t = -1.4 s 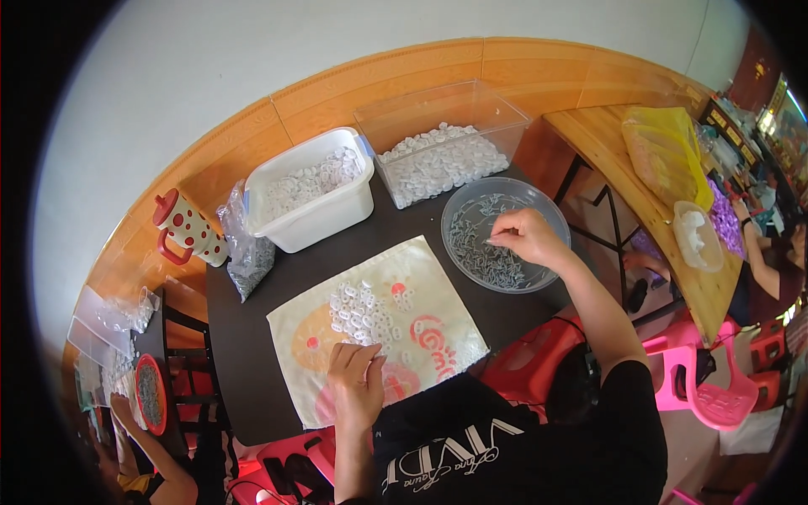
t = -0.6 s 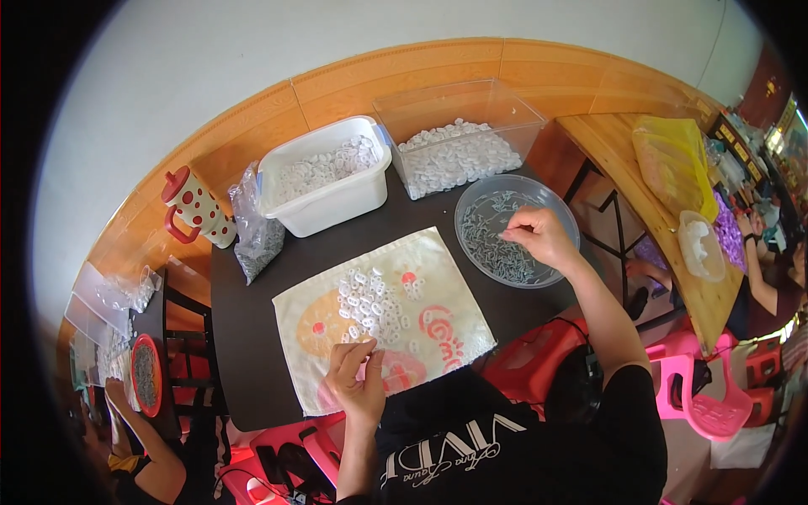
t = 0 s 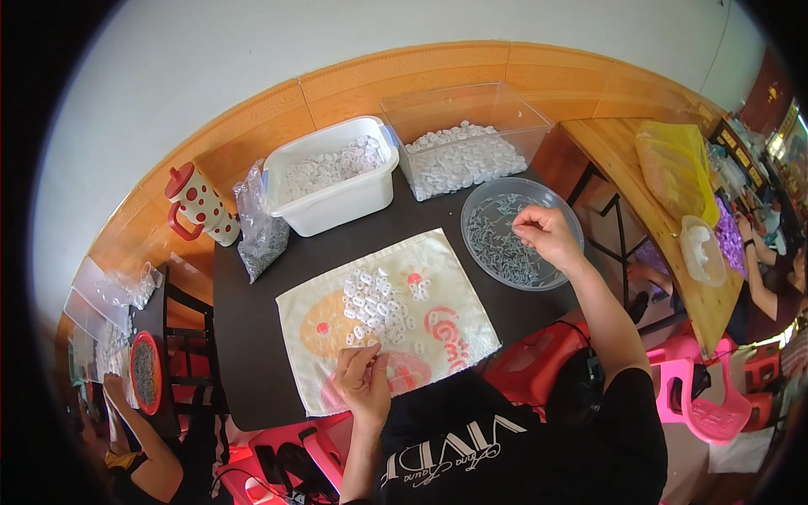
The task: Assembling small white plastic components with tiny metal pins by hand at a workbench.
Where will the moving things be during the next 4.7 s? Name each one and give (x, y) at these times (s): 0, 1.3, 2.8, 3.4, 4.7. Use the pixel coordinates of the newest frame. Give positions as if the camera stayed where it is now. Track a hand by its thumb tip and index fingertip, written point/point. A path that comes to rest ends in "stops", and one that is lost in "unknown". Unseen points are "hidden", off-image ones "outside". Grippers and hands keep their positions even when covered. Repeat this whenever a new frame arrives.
right hand: (514, 229)/(517, 231) (537, 254)/(528, 249) (394, 340)/(394, 340) (462, 303)/(456, 297) (416, 340)/(401, 331)

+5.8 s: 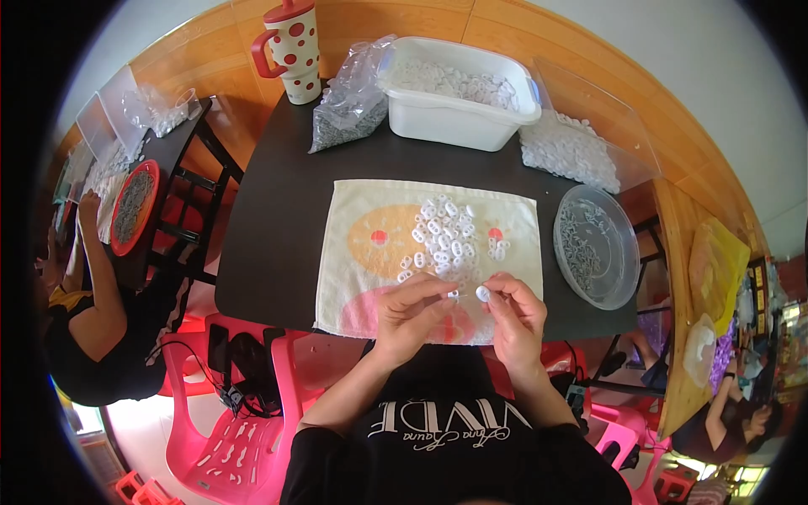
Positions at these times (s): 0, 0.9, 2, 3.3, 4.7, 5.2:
small white plastic base piece: (453, 293) (459, 300) (461, 306) (526, 287) hidden hidden
white oval plastic cap: (482, 293) (474, 293) (466, 302) (526, 286) hidden hidden
left hand: (447, 305)/(454, 286) (456, 313)/(459, 291) (458, 314)/(462, 295) (461, 308)/(475, 296) (463, 304)/(468, 288) (462, 305)/(468, 288)
right hand: (490, 298)/(487, 283) (480, 300)/(478, 288) (473, 311)/(468, 298) (529, 293)/(528, 286) (606, 264)/(601, 250) (597, 264)/(592, 252)

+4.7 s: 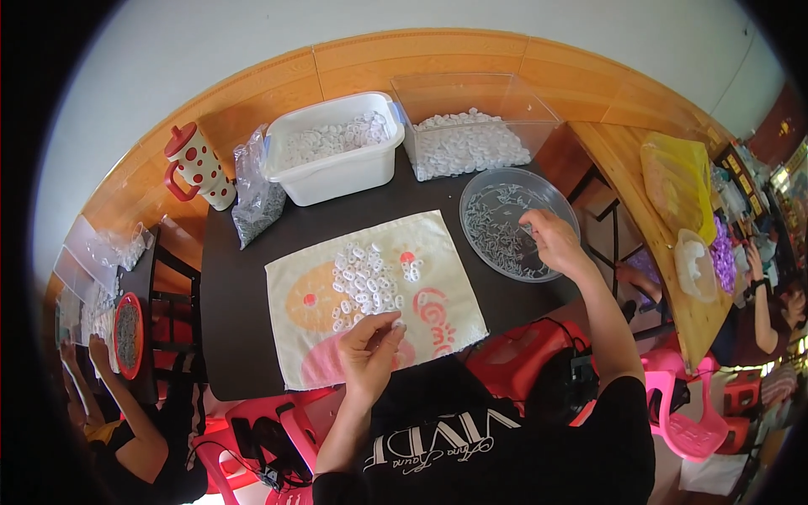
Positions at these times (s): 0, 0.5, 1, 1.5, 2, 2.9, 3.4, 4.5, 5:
right hand: (542, 234)/(528, 224) (532, 239)/(520, 231) (493, 259)/(482, 255) (430, 336)/(407, 322) (433, 337)/(411, 324) (424, 337)/(408, 322) (430, 318)/(418, 318) (412, 327)/(405, 326) (424, 323)/(402, 316)

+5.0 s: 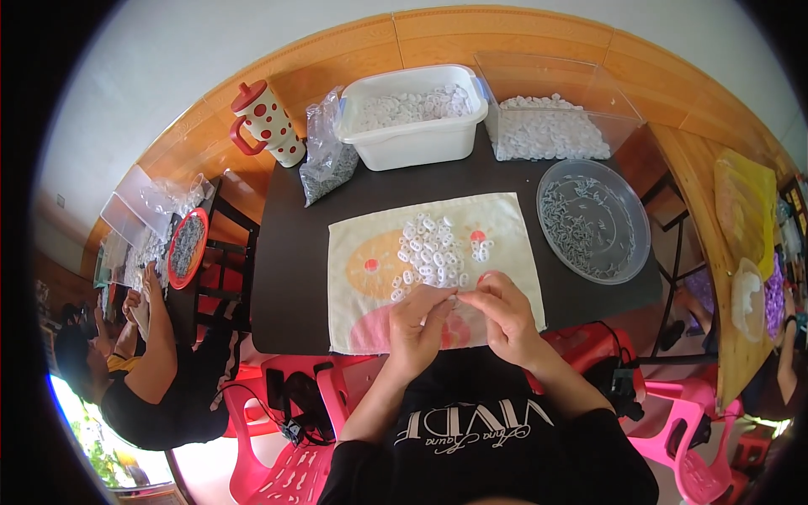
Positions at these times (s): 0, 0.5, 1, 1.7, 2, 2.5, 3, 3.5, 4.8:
thin wooden toothpick: (463, 292) (471, 286) (592, 221) stops
small white plastic base piece: (452, 298) (457, 297) (458, 298) (422, 302) (429, 302) (442, 303) (456, 303) (456, 305) (449, 302)
left hand: (445, 303)/(452, 291) (448, 299)/(456, 284) (455, 306)/(458, 288) (426, 314)/(428, 295) (436, 321)/(444, 304) (451, 312)/(456, 297) (448, 300)/(453, 298) (449, 302)/(454, 301) (442, 304)/(445, 297)
right hand: (485, 305)/(465, 295) (497, 293)/(484, 287) (602, 235)/(597, 228) (489, 295)/(487, 291) (485, 313)/(474, 307) (486, 300)/(482, 299) (471, 299)/(470, 301) (467, 301)/(469, 303) (458, 308)/(461, 306)

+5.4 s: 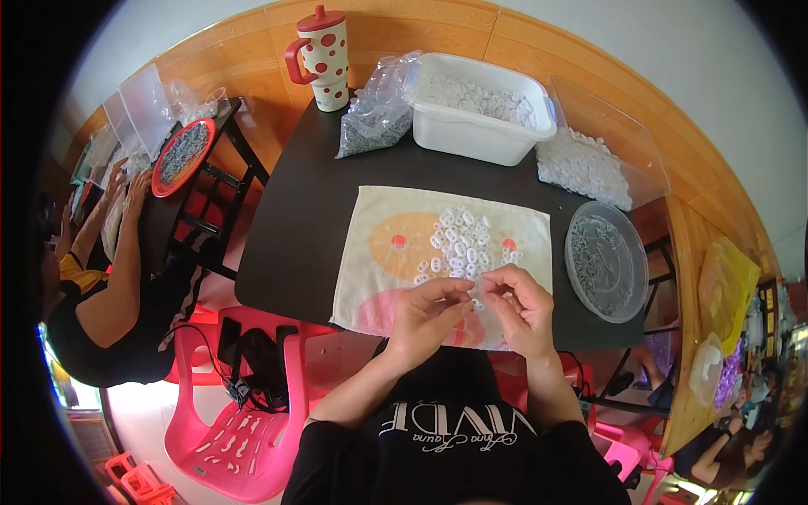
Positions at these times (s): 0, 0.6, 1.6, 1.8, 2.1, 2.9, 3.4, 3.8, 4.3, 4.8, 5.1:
small white plastic base piece: (476, 303) (473, 297) (451, 295) (452, 311) (452, 311) (467, 310) (470, 312) (472, 313) (475, 318) (475, 321) hidden
left hand: (466, 306)/(472, 285) (463, 306)/(465, 290) (445, 301)/(450, 287) (433, 308)/(444, 297) (426, 322)/(435, 313) (457, 318)/(463, 298) (464, 324)/(471, 299) (463, 321)/(467, 302) (465, 326)/(469, 305) (458, 322)/(470, 303) (455, 321)/(470, 308)
right hand: (488, 294)/(486, 279) (482, 298)/(484, 290) (462, 315)/(460, 307) (463, 315)/(461, 307) (463, 316)/(459, 307) (483, 305)/(479, 298) (484, 307)/(481, 300) (482, 311)/(476, 305) (483, 315)/(477, 309) (485, 317)/(479, 313) (483, 327)/(477, 318)

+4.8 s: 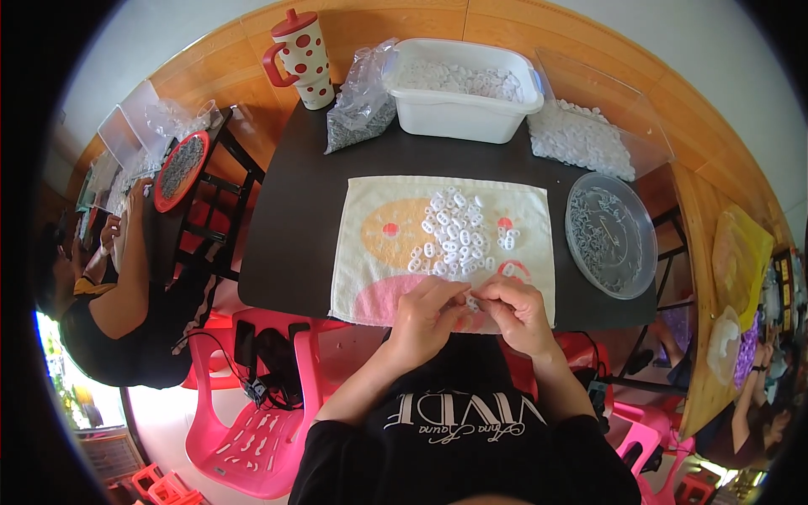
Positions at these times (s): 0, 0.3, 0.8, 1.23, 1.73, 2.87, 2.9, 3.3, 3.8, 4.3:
small white plastic base piece: (472, 304) hidden hidden hidden (604, 100) hidden hidden hidden hidden hidden
white oval plastic cap: (472, 303) hidden hidden hidden (604, 100) hidden hidden hidden hidden hidden
left hand: (457, 306)/(466, 286) (454, 305)/(468, 291) (449, 317)/(464, 302) (447, 318)/(460, 305) (459, 320)/(465, 304) (462, 299)/(470, 282) (463, 299)/(470, 283) (458, 296)/(461, 291) (449, 294)/(453, 283) (451, 291)/(458, 274)
right hand: (484, 299)/(477, 296) (483, 311)/(475, 301) (477, 337)/(475, 326) (473, 334)/(470, 323) (620, 117)/(618, 112) (480, 299)/(474, 290) (483, 299)/(477, 289) (633, 256)/(628, 244) (622, 257)/(617, 250) (491, 281)/(491, 278)

